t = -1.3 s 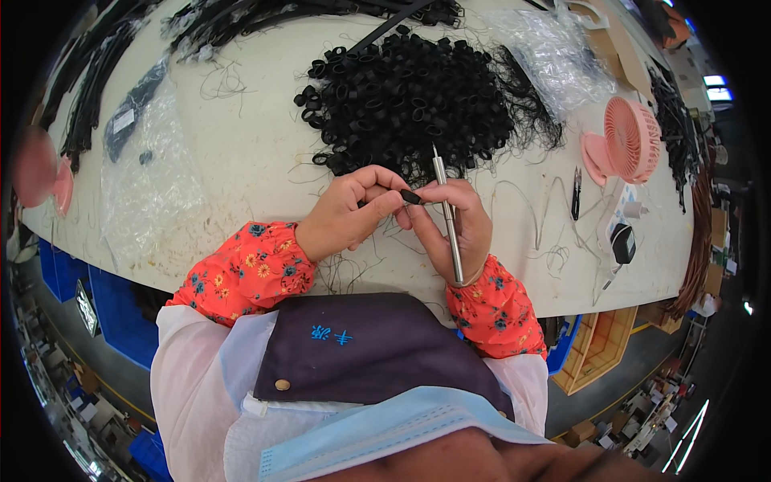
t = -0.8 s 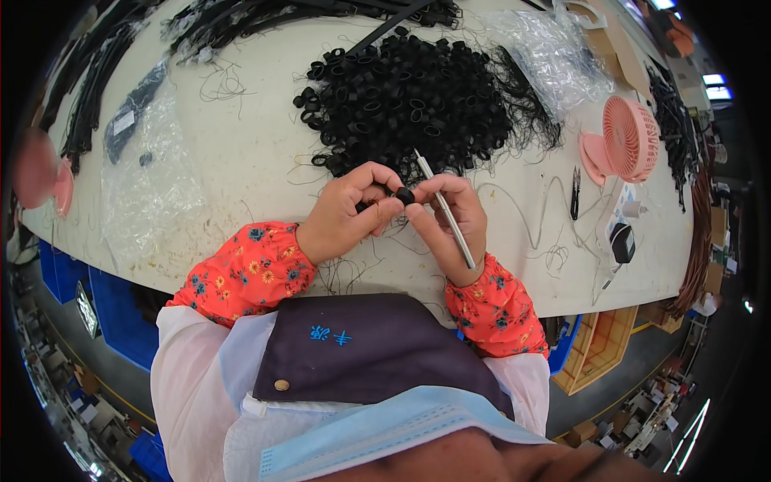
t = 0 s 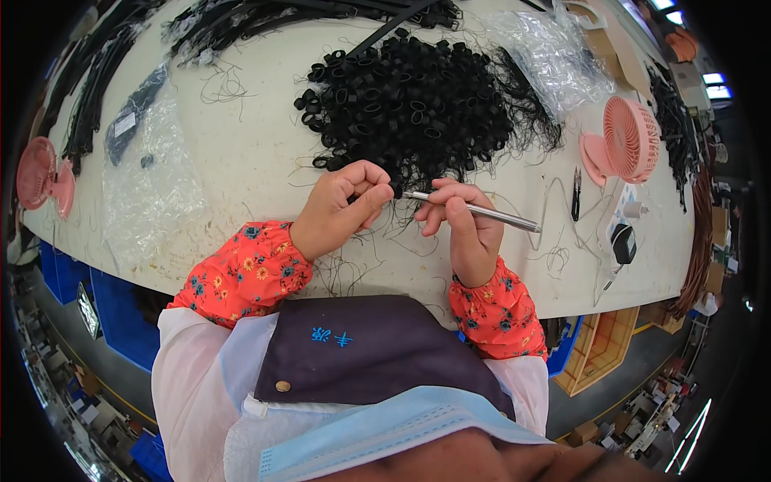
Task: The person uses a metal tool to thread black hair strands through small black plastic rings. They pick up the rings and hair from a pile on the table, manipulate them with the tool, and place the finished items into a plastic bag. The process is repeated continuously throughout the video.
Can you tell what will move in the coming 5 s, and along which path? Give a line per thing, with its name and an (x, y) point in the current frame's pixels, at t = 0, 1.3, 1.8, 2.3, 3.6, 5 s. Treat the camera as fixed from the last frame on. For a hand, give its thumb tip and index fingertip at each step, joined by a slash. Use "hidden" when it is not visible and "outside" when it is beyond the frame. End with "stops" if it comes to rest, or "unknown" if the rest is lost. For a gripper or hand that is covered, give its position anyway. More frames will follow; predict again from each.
silver pen-shaped metal tool: (475, 210) (447, 218) (478, 215) (478, 213) (485, 212) (447, 212)
small black ring: (395, 190) (410, 207) (395, 190) (397, 192) (372, 166) hidden
left hand: (388, 190)/(386, 191) (399, 209)/(403, 210) (389, 193)/(386, 191) (389, 196)/(385, 194) (365, 164)/(361, 168) (390, 217)/(393, 193)
right hand: (454, 201)/(433, 197) (415, 221)/(424, 197) (458, 207)/(438, 205) (462, 208)/(440, 203) (475, 205)/(452, 195) (408, 218)/(420, 189)

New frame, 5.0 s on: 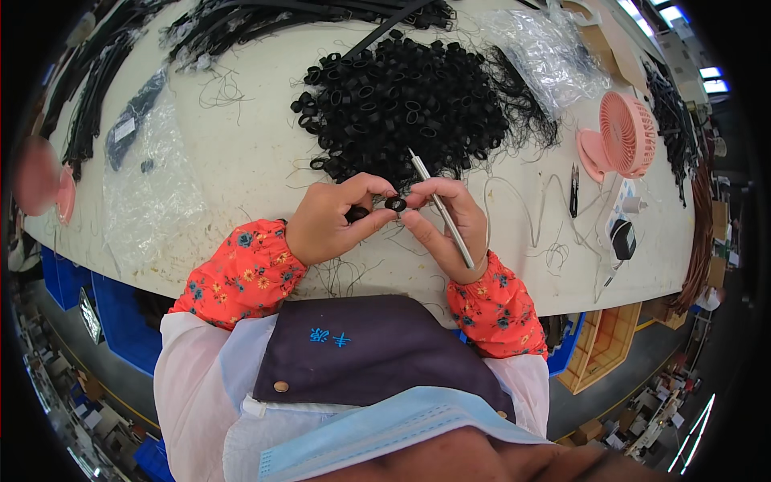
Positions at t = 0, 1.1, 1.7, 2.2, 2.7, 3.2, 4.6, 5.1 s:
silver pen-shaped metal tool: (443, 211) (436, 220) (430, 224) (467, 201) (462, 203) (462, 204) (437, 217) (446, 208)
left hand: (388, 216)/(389, 193) (387, 211)/(397, 187) (389, 200)/(387, 198) (379, 191)/(376, 191) (380, 193)/(379, 191) (379, 193)/(377, 192) (390, 205)/(393, 198) (381, 195)/(381, 191)
right hand: (405, 217)/(416, 188) (412, 213)/(415, 199) (406, 213)/(408, 202) (460, 196)/(429, 192) (453, 200)/(424, 196) (450, 200)/(424, 197) (413, 216)/(417, 196) (427, 204)/(420, 186)

